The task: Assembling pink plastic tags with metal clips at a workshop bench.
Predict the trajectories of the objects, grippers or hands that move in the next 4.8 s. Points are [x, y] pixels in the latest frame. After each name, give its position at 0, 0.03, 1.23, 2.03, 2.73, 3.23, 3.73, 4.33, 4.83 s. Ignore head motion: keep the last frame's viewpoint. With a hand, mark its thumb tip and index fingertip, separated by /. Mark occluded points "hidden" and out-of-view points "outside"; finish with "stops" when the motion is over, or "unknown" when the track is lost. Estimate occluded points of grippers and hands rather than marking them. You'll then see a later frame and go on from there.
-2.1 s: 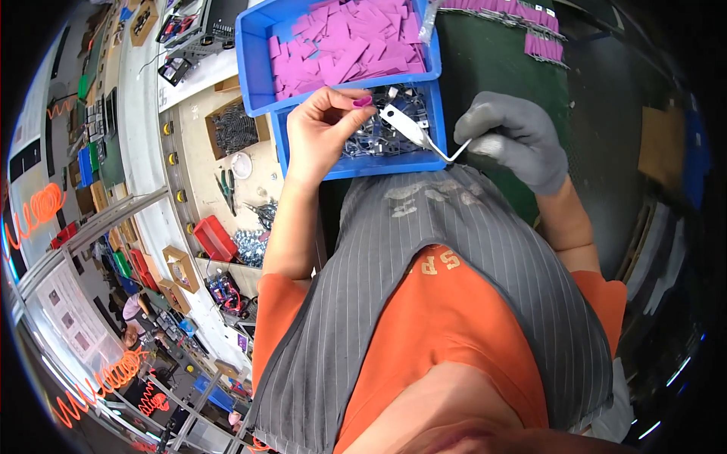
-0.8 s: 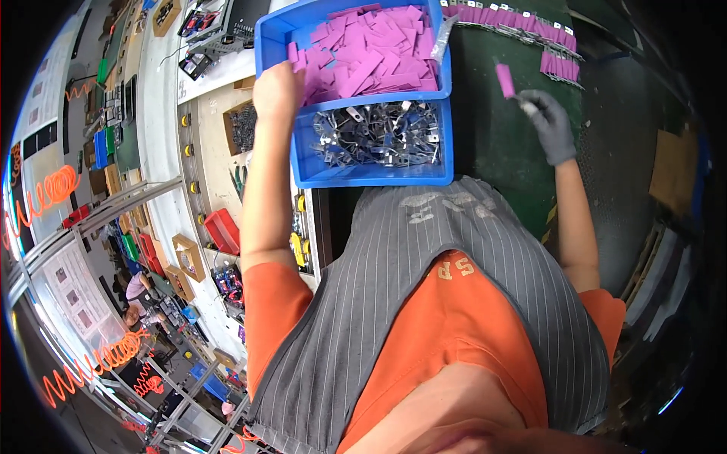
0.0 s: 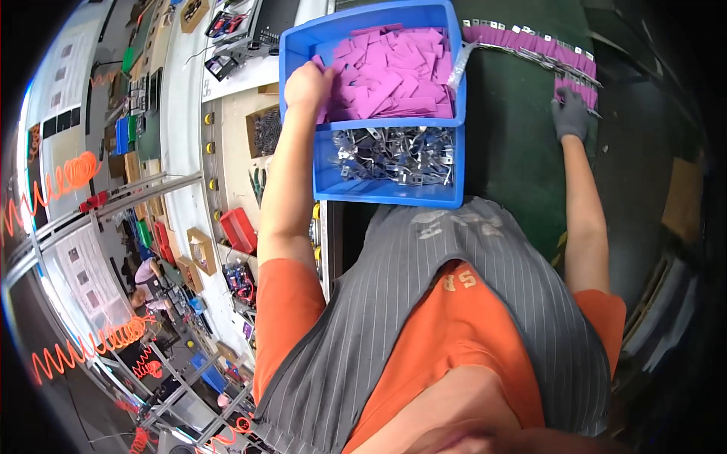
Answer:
pink plastic sleeve: hidden hidden [326, 147] [402, 165] [402, 185] [407, 154] [418, 161] [433, 150] [540, 84]
bent metal clip: hidden hidden hidden [416, 160] [434, 186] [426, 185] [430, 182] [441, 169] [538, 95]
left hand: [335, 73]/[319, 77] [337, 72]/[319, 76] [332, 145]/[333, 150] [408, 177]/[408, 159] [408, 193]/[413, 172] [408, 158]/[432, 150] [418, 170]/[440, 167] [432, 160]/[451, 156] [439, 164]/[447, 159]
right hand: [554, 98]/[559, 90] [553, 96]/[558, 88] [433, 152]/[429, 145] [457, 157]/[424, 158] [462, 188]/[444, 164] [462, 194]/[448, 178] [463, 190]/[450, 175] [472, 175]/[467, 160] [549, 105]/[552, 100]

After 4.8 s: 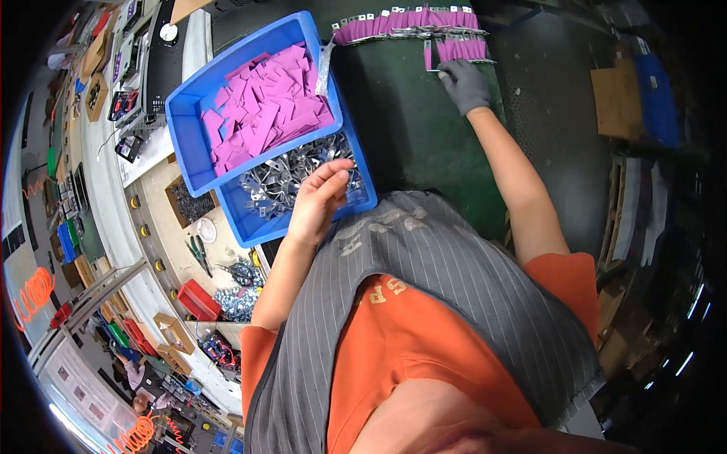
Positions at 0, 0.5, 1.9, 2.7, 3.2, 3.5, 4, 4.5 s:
pink plastic sleeve: [429, 57] [442, 48] [435, 54] stops
pink plastic sleeve: hidden hidden [231, 152] [284, 186] [314, 195] [299, 164] [304, 177] [416, 54]
bent metal clip: hidden hidden [316, 165] [318, 186] [340, 193] [330, 176] [330, 188] [420, 66]
left hand: [345, 172]/[352, 164] [340, 185]/[346, 175] [229, 143]/[231, 142] [304, 190]/[295, 166] [324, 197]/[326, 177] [288, 176]/[279, 145] [310, 176]/[336, 159] [314, 166]/[324, 150]
right hand: [445, 73]/[446, 67] [447, 63]/[446, 54] [343, 181]/[336, 164] [394, 179]/[361, 188] [367, 187]/[353, 182] [358, 179]/[348, 164] [360, 187]/[349, 172] [435, 77]/[432, 67]

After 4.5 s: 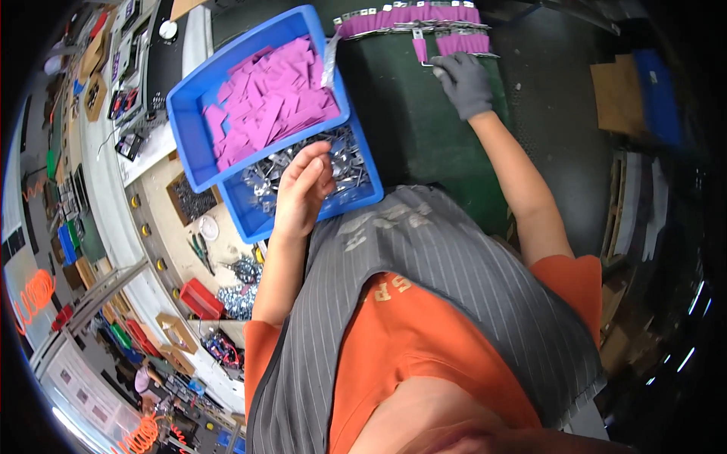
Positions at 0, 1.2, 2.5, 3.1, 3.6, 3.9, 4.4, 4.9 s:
pink plastic sleeve: [420, 49] [436, 49] stops
pink plastic sleeve: hidden hidden hidden hidden hidden hidden [242, 97] [299, 155]
bent metal clip: hidden hidden hidden [319, 183] [316, 184] [317, 184] [343, 183] [329, 174]
left hand: [320, 160]/[330, 144] [238, 171]/[239, 167] [237, 103]/[230, 105] [241, 129]/[241, 115] [236, 105]/[227, 100] [234, 112]/[224, 106] [247, 90]/[254, 95] [302, 160]/[291, 159]
right hand: [438, 71]/[436, 62] [289, 146]/[285, 129] [366, 177]/[365, 176] [341, 172]/[329, 165] [341, 176]/[328, 169] [341, 173]/[325, 165] [344, 166]/[331, 162] [394, 161]/[367, 148]

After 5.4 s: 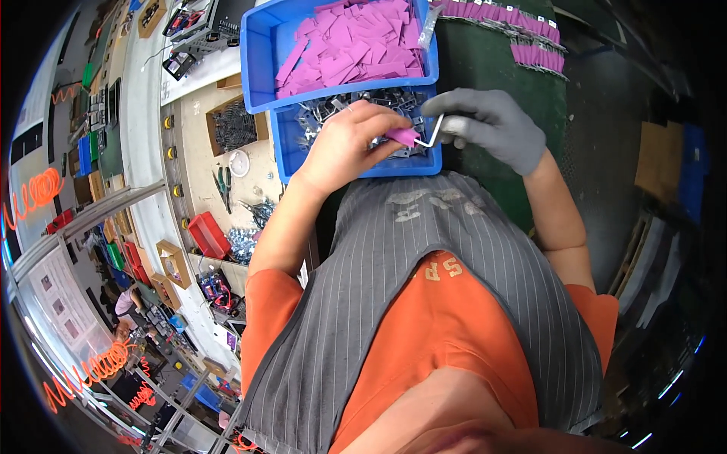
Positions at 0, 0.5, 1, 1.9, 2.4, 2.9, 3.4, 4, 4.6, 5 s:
pink plastic sleeve: [401, 136] [412, 105] [490, 48] [513, 50] stops
bent metal clip: [427, 142] [426, 131] [486, 63] hidden hidden hidden hidden hidden hidden hidden
pink plastic sleeve: hidden hidden hidden hidden hidden hidden hidden [325, 41] [314, 43] [369, 84]
bent metal clip: hidden hidden hidden hidden hidden hidden [395, 138] [399, 136] [404, 111] [419, 87]
left hand: [400, 142]/[406, 123] [405, 105]/[427, 91] [415, 109]/[428, 99] [371, 159]/[373, 154] [305, 88]/[306, 78] [320, 81]/[315, 73] [330, 54]/[323, 40] [331, 39]/[328, 37] [322, 41]/[311, 36] [382, 104]/[381, 58]
right hand: [458, 117]/[435, 106] [462, 131]/[453, 117] [507, 81]/[507, 70] [446, 141]/[442, 128] [402, 111]/[402, 107] [422, 137]/[420, 133] [414, 134]/[393, 119] [422, 137]/[392, 120] [450, 128]/[436, 125] [495, 108]/[473, 104]

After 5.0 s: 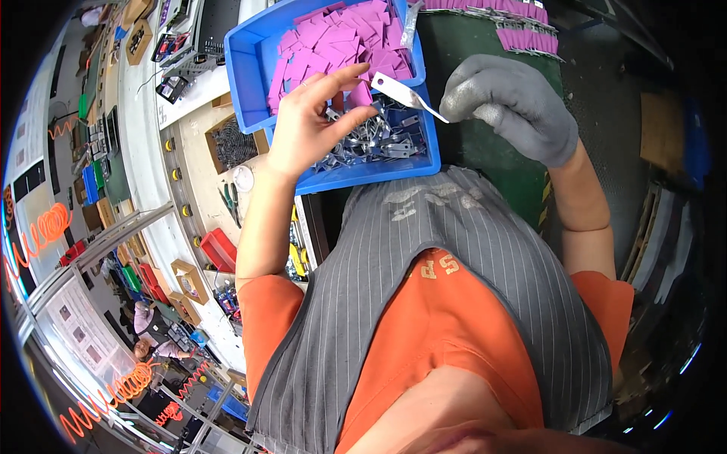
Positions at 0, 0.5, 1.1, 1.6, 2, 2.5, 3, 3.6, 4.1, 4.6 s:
pink plastic sleeve: [358, 94] [365, 99] [393, 96] [431, 91] [496, 43] [505, 40] stops
bent metal clip: [404, 95] [410, 104] [403, 116] [440, 115] [496, 55] hidden hidden hidden hidden hidden
pink plastic sleeve: hidden hidden hidden hidden hidden hidden hidden hidden [301, 70] [382, 94]
bent metal clip: hidden hidden hidden hidden hidden hidden hidden hidden [368, 121] [450, 111]
left hand: [373, 112]/[366, 66] [377, 119]/[380, 80] [377, 111]/[379, 83] [420, 91]/[447, 87] [419, 131]/[424, 122] [391, 146]/[394, 140] [350, 135]/[350, 130] [317, 62]/[307, 57] [312, 66]/[307, 58] [383, 104]/[378, 84]
right hand: [485, 108]/[461, 106] [485, 117]/[467, 119] [433, 116]/[424, 104] [467, 120]/[465, 105] [508, 61]/[509, 56] [505, 46]/[508, 38] [382, 118]/[383, 112] [374, 108]/[376, 102] [377, 136]/[363, 125] [498, 138]/[484, 109]

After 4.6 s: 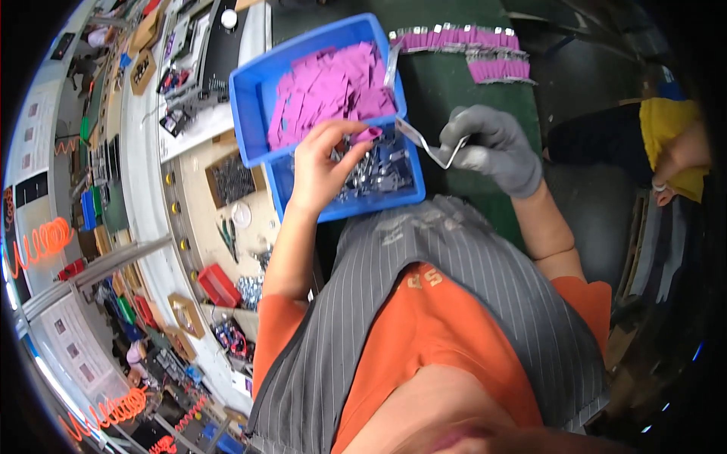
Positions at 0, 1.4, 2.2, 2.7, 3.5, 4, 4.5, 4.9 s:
pink plastic sleeve: [367, 135] [456, 78] [465, 77] stops
bent metal clip: [423, 143] [458, 91] hidden hidden hidden hidden hidden hidden
left hand: [369, 145]/[364, 127] [393, 147]/[398, 139] [358, 188]/[361, 183] [295, 162]/[293, 157] [301, 113]/[296, 106] [304, 108]/[295, 112] [300, 107]/[288, 112] [304, 110]/[298, 107]
right hand: [465, 161]/[451, 138] [475, 100]/[472, 91] [432, 146]/[427, 132] [365, 155]/[355, 150] [396, 176]/[395, 171] [389, 178]/[380, 164] [387, 165]/[381, 156] [405, 175]/[403, 170]

